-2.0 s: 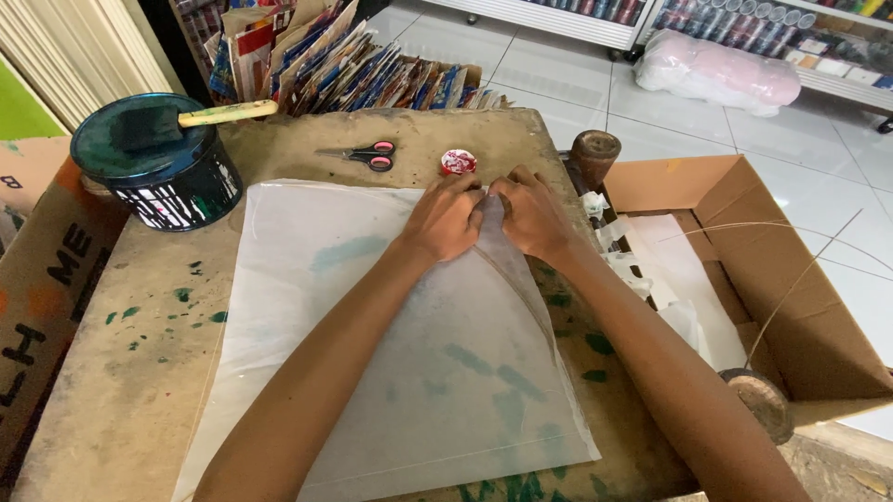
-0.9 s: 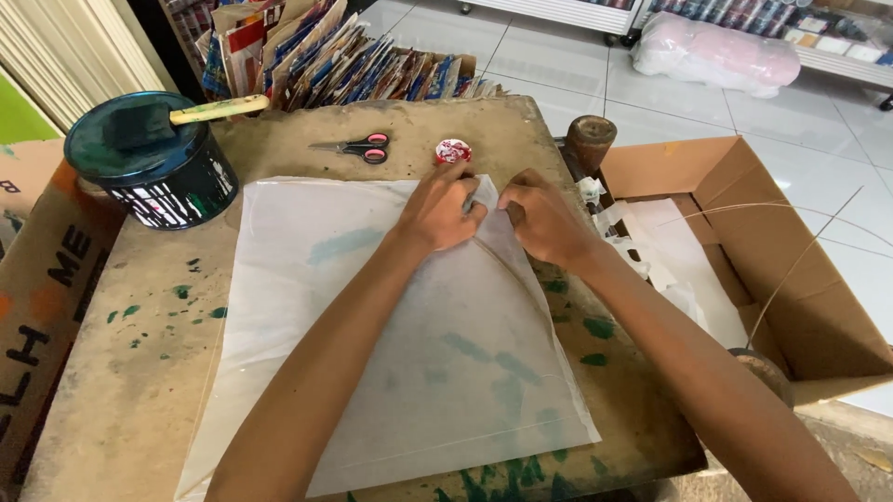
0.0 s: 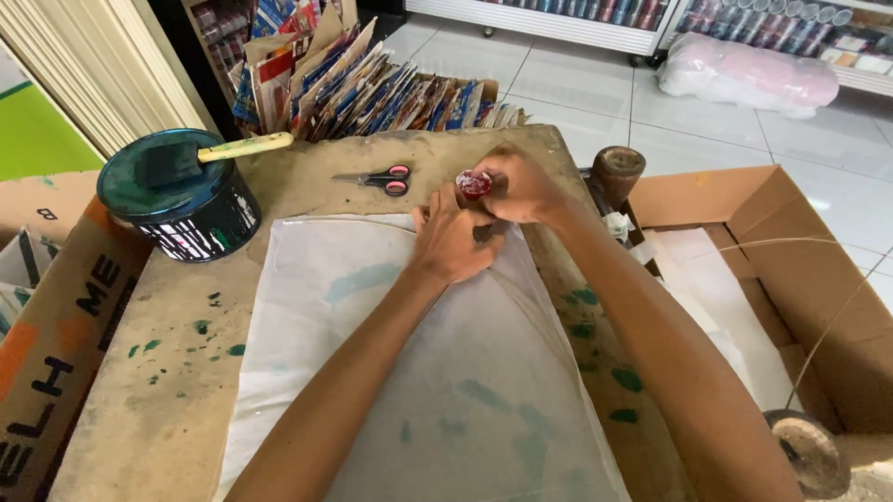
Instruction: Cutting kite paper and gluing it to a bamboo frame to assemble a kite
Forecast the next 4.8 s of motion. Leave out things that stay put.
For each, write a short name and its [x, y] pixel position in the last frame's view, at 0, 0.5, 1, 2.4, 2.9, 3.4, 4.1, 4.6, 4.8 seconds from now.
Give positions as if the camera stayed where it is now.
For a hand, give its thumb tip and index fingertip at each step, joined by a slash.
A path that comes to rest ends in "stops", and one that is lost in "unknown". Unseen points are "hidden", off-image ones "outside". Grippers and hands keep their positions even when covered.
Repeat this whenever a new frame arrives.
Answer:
left hand: [499, 238]/[496, 226] [500, 238]/[491, 230] [498, 239]/[492, 234] [504, 245]/[501, 219] [502, 244]/[507, 242] [504, 245]/[502, 249] [506, 245]/[501, 248] [494, 231]/[488, 211] [492, 237]/[472, 203]
right hand: [488, 200]/[477, 174] [469, 199]/[467, 180] [465, 199]/[461, 182] [544, 242]/[526, 241] [539, 248]/[528, 246] [543, 262]/[530, 258] [552, 260]/[532, 257] [511, 197]/[506, 176] [477, 198]/[484, 168]

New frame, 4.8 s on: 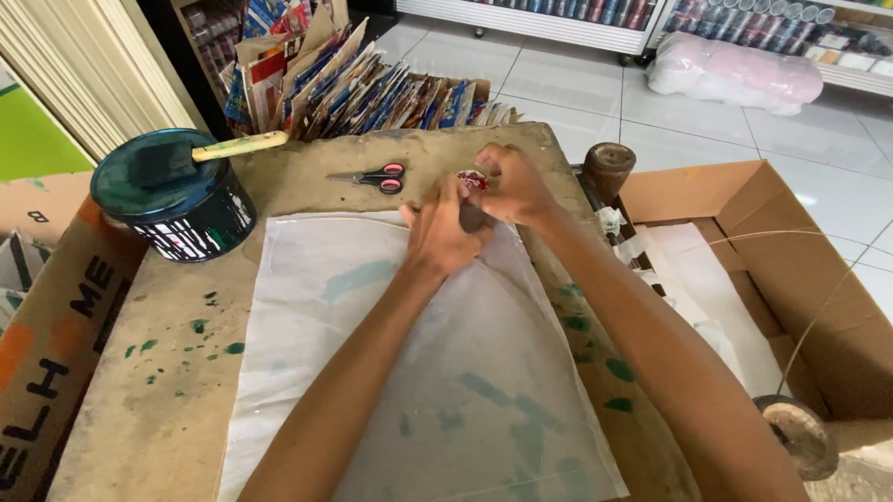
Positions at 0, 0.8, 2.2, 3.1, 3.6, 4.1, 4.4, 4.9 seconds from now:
left hand: [485, 233]/[465, 200] [485, 231]/[456, 192] [486, 232]/[463, 198] [514, 253]/[504, 232] [501, 243]/[501, 232] stops
right hand: [470, 195]/[477, 166] [470, 195]/[476, 176] [469, 192]/[474, 176] [552, 260]/[531, 258] [542, 262]/[525, 259] [543, 260]/[526, 259] [556, 264]/[531, 255] [542, 263]/[521, 255]

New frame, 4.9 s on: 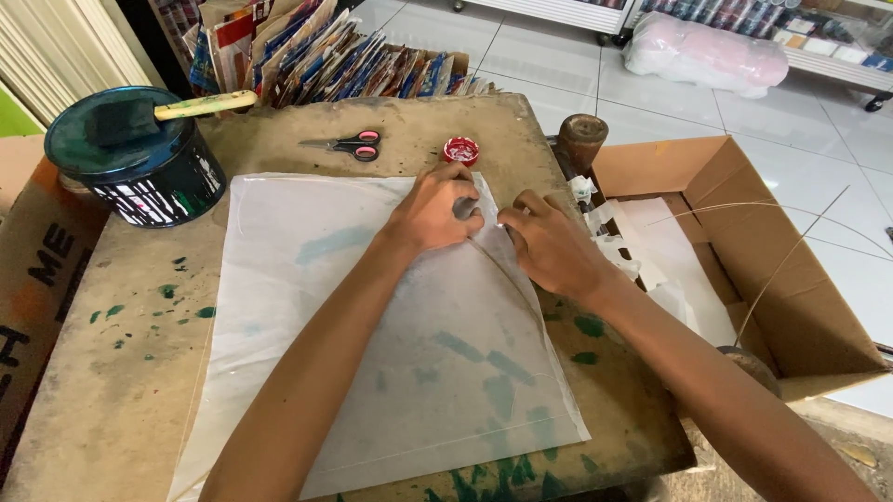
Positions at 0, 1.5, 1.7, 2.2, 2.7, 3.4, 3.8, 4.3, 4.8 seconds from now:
right hand: [516, 229]/[496, 222] [538, 260]/[509, 256] [546, 268]/[512, 264] [559, 293]/[526, 294] [569, 302]/[533, 303] [539, 273]/[511, 262] [555, 286]/[520, 278] [575, 303]/[532, 293] [566, 314]/[532, 309]

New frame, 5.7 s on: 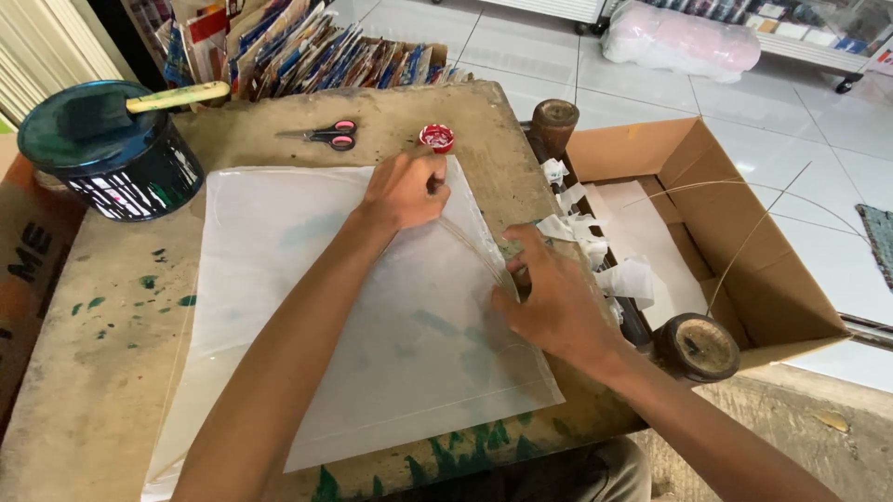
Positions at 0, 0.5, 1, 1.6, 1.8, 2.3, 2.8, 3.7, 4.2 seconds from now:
white paper kite with bamboo frame: [350, 311] [367, 333] [357, 369] [360, 385] [360, 383] stops
left hand: [442, 187]/[435, 187] [422, 221]/[412, 217] [386, 244]/[373, 242] [343, 251]/[325, 245] [362, 224]/[375, 222] [377, 245]/[390, 230] [380, 251]/[383, 243] [383, 248]/[380, 249] [376, 249]/[379, 238]
right hand: [499, 295]/[505, 242] [507, 293]/[507, 244] [497, 290]/[495, 241] [417, 253]/[402, 211] [414, 249]/[409, 205] [432, 233]/[425, 201] [424, 247]/[415, 204] [422, 251]/[407, 212] [417, 255]/[404, 213]

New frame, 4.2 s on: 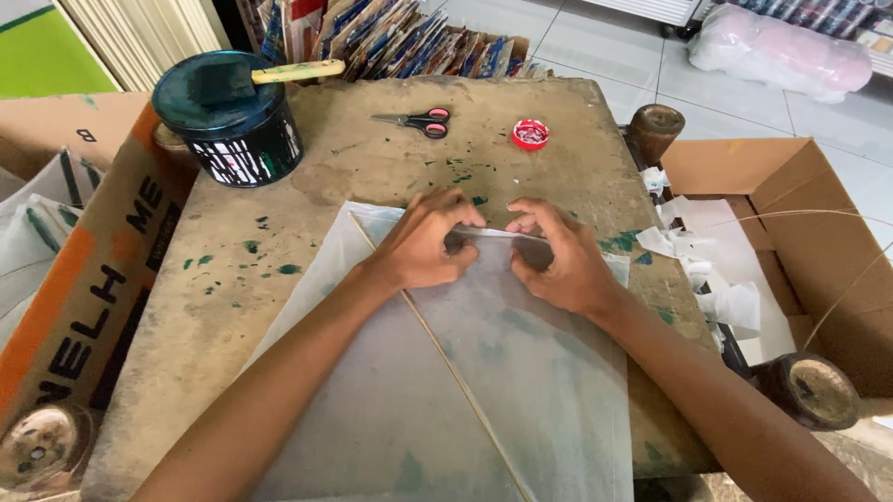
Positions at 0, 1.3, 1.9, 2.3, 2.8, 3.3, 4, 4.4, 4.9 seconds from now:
left hand: [472, 243]/[476, 232] [406, 256]/[402, 225] [424, 259]/[430, 207] [499, 247]/[527, 215] [514, 235]/[531, 232] [512, 239]/[532, 233] [506, 238]/[539, 231] stops
right hand: [513, 254]/[508, 210] [477, 251]/[459, 203] [537, 261]/[534, 229] [531, 266]/[528, 237] [532, 262]/[533, 220] [540, 259]/[539, 235] [537, 264]/[538, 242] [535, 264]/[539, 243] [545, 262]/[550, 247]

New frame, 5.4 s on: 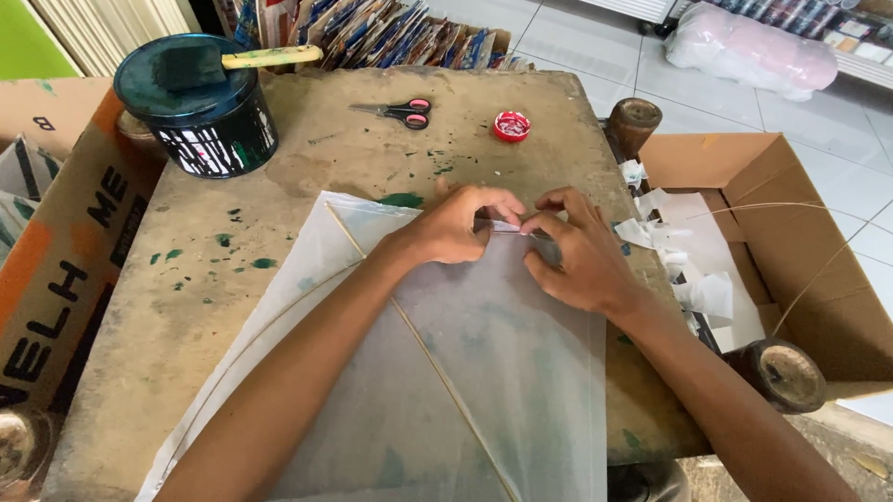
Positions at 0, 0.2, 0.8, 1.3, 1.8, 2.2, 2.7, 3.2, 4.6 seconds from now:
white paper kite with bamboo frame: [421, 357] [422, 357] [422, 359] [421, 359] [423, 362] [431, 363] [454, 371] [433, 392] [226, 284]
left hand: [488, 230]/[521, 222] [488, 232]/[521, 224] [488, 231]/[517, 223] [487, 234]/[512, 225] [484, 238]/[500, 224] [486, 236]/[505, 223] [484, 215]/[513, 190] [586, 258]/[677, 216] [375, 246]/[379, 171]
right hand: [531, 256]/[527, 235] [535, 253]/[531, 234] [539, 246]/[525, 217] [533, 254]/[515, 200] [540, 256]/[531, 197] [600, 233]/[574, 191] [622, 233]/[643, 131] [585, 198]/[623, 70] [555, 164]/[595, 71]

